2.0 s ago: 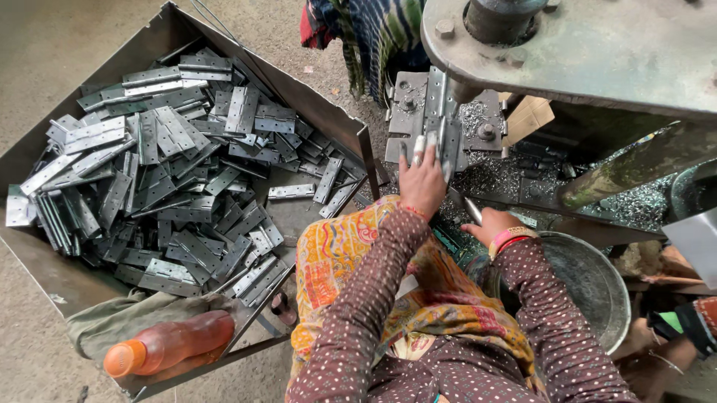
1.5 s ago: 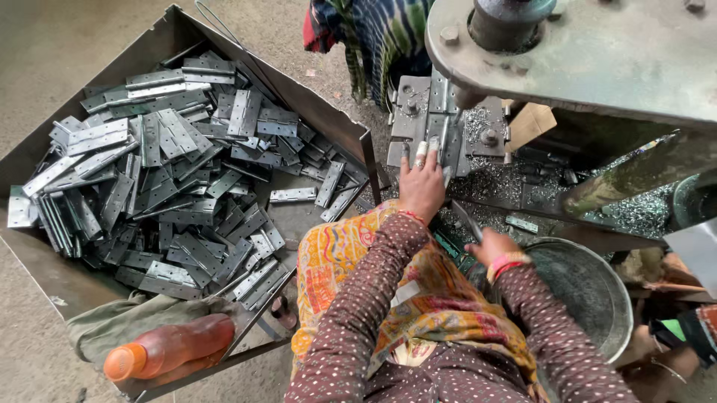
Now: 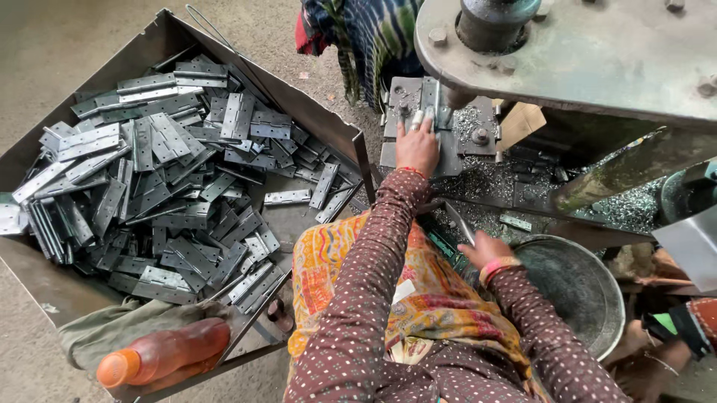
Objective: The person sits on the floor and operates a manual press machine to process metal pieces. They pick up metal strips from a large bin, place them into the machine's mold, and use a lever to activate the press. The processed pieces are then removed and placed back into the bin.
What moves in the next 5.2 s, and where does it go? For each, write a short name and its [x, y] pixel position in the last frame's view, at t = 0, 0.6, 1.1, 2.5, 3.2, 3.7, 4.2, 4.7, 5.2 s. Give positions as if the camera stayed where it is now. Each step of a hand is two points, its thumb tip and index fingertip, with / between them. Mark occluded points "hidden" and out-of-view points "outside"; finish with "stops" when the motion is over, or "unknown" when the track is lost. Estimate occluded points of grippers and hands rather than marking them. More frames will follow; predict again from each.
metal press lever handle: [463, 226] [471, 221] [475, 222] [460, 237] [466, 223] [469, 230] [480, 231] [474, 219] [474, 225]
steel hinge: [436, 104] [444, 149] [439, 152] [433, 109] [440, 98] [433, 97] [440, 97] stops
steel hinge: hidden hidden hidden hidden hidden hidden [211, 196] [189, 200] [421, 154]
left hand: [436, 137]/[431, 145] [452, 175]/[451, 171] [442, 181]/[428, 169] [439, 153]/[433, 155] [439, 143]/[437, 142] [437, 146]/[437, 149] [228, 200]/[215, 187] [207, 204]/[196, 198] [414, 167]/[396, 145]
right hand: [459, 243]/[478, 241] [481, 213]/[498, 208] [478, 215]/[494, 210] [456, 251]/[471, 248] [463, 246]/[485, 242] [468, 254]/[483, 251] [472, 248]/[496, 250] [467, 239]/[489, 236] [468, 241]/[489, 238]

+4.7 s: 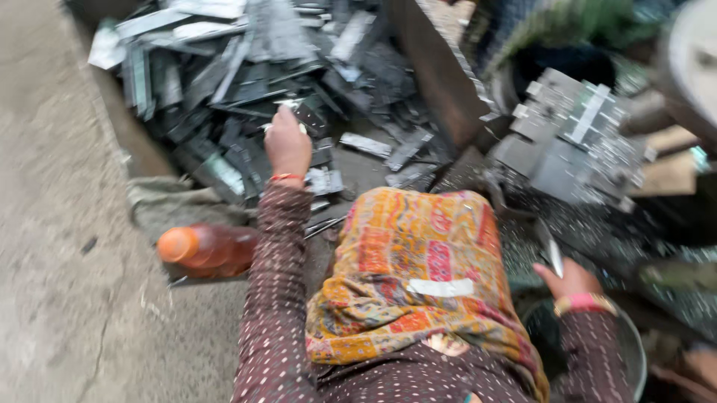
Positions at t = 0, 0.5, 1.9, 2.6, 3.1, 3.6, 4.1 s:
steel hinge: [288, 112] [560, 168] [574, 164] [577, 154] [582, 141] [587, 133] [586, 122]
left hand: [302, 124]/[295, 113] [545, 178]/[538, 147] [558, 193]/[549, 192] [567, 184]/[554, 176] [558, 184]/[552, 172] [574, 174]/[557, 171] [564, 159]/[554, 159]

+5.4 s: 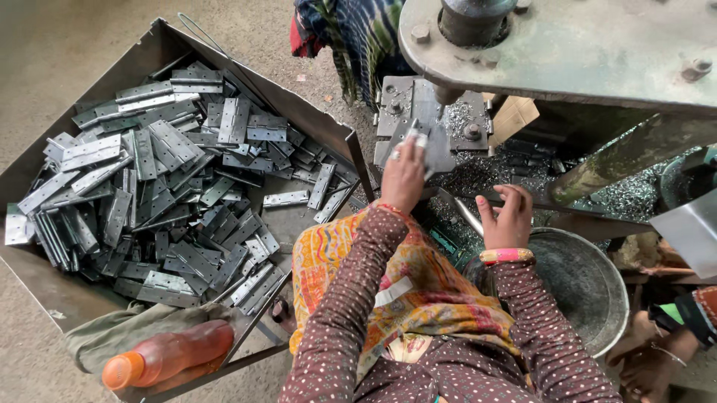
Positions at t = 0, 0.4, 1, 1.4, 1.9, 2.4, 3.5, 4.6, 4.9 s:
steel hinge: [426, 143] [428, 139] [425, 126] [421, 117] [423, 103] [412, 96] [425, 92] stops
steel hinge: hidden hidden hidden hidden hidden hidden [211, 205] [422, 148] [429, 142]
left hand: [420, 158]/[421, 137] [431, 169]/[426, 163] [423, 156]/[419, 153] [427, 152]/[419, 148] [422, 153]/[422, 150] [416, 147]/[417, 146] [213, 207]/[194, 200] [431, 180]/[424, 178] [429, 172]/[426, 169]
right hand: [478, 194]/[499, 186] [465, 205]/[488, 197] [459, 237]/[478, 224] [457, 241]/[475, 230] [456, 236]/[476, 228] [455, 243]/[472, 239] [472, 230]/[495, 226] [458, 234]/[479, 226] [462, 234]/[483, 226]

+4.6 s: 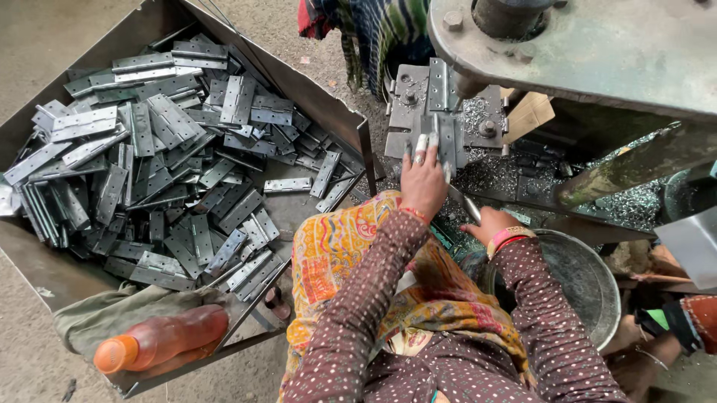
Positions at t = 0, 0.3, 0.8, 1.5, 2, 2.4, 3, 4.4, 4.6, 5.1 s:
metal press lever handle: [469, 207] [472, 206] [467, 214] [466, 225] [464, 229] [470, 204] [474, 208] [472, 209] [462, 232] [462, 231]
steel hinge: [437, 139] [444, 133] [442, 129] [446, 100] [444, 95] [444, 125] [426, 132] [445, 120] [441, 117] [442, 104]
left hand: [443, 172]/[436, 170] [441, 164]/[438, 161] [441, 157]/[434, 154] [446, 142]/[441, 142] [447, 128]/[438, 133] [446, 166]/[443, 161] [450, 157]/[450, 146] [439, 154]/[436, 146] [440, 151]/[435, 144] [444, 143]/[438, 141]
right hand: [463, 230]/[485, 222] [467, 230]/[489, 223] [464, 236]/[485, 229] [463, 243]/[479, 243] [460, 246]/[477, 246] [478, 208]/[496, 204] [487, 201]/[506, 197] [463, 234]/[485, 223] [459, 248]/[475, 244] [458, 248]/[473, 247]

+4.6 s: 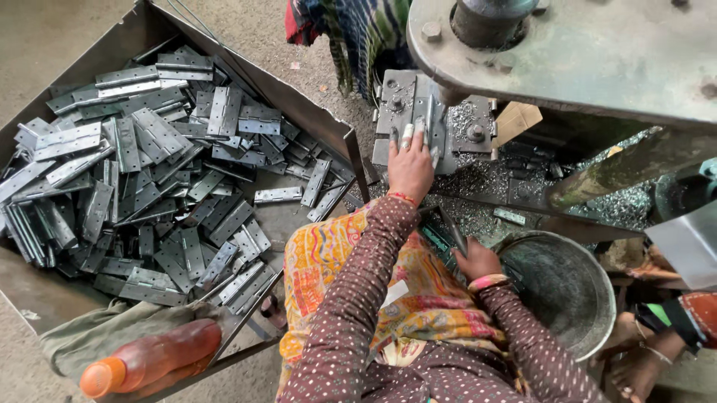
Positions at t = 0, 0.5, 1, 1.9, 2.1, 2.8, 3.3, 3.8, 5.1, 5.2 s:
metal press lever handle: [456, 235] [455, 234] [457, 233] [474, 213] [473, 216] [470, 220] [466, 210] [493, 236] [468, 211] [468, 210]
steel hinge: [429, 121] [429, 108] [433, 94] stops
steel hinge: [218, 263] [218, 263] [218, 263] [216, 262] [222, 244] [422, 148] [447, 179] [489, 221] [441, 153] [441, 142]
left hand: [429, 156]/[424, 149] [433, 148]/[428, 146] [428, 142]/[425, 140] [226, 266]/[227, 256] [242, 244]/[245, 235] [415, 171]/[404, 150] [420, 188]/[418, 174] [472, 247]/[459, 221] [436, 185]/[432, 174] [436, 172]/[432, 163]
right hand: [453, 251]/[469, 246] [453, 251]/[467, 250] [454, 245]/[470, 243] [468, 233]/[494, 234] [466, 237]/[487, 233] [465, 239]/[485, 235] [469, 223]/[478, 200] [489, 216]/[483, 201] [459, 237]/[476, 210] [459, 238]/[479, 215]

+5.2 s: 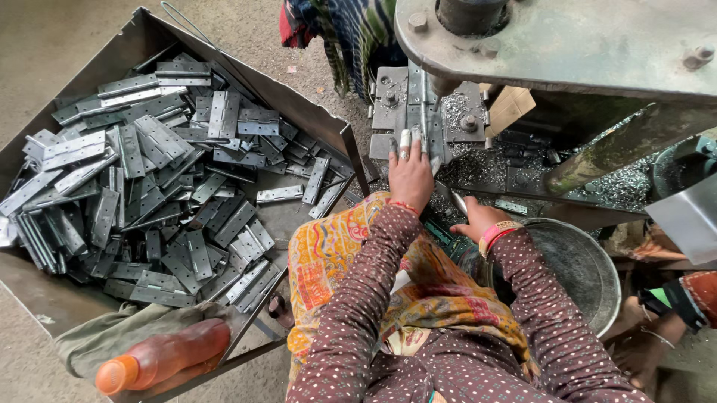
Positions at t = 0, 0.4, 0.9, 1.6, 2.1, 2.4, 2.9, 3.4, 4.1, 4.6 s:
metal press lever handle: [458, 201] [454, 215] [459, 208] [454, 225] [453, 232] [455, 199] [461, 207] [466, 210] [456, 216] [458, 208]
steel hinge: [422, 132] [423, 128] [423, 110] [424, 101] [424, 100] [426, 114] [431, 137] [430, 146] [422, 120] [425, 111]
left hand: [424, 165]/[420, 156] [425, 162]/[419, 158] [424, 144]/[420, 138] [426, 146]/[421, 142] [418, 131]/[416, 130] [430, 161]/[425, 157] [439, 163]/[438, 155] [433, 170]/[423, 166] [424, 147]/[418, 145] [424, 150]/[420, 147]
right hand: [450, 230]/[469, 206] [455, 236]/[469, 221] [460, 228]/[476, 222] [454, 244]/[466, 239] [451, 245]/[464, 238] [462, 207]/[481, 197] [469, 202]/[490, 190] [456, 218]/[474, 204] [457, 235]/[474, 227] [458, 235]/[474, 227]

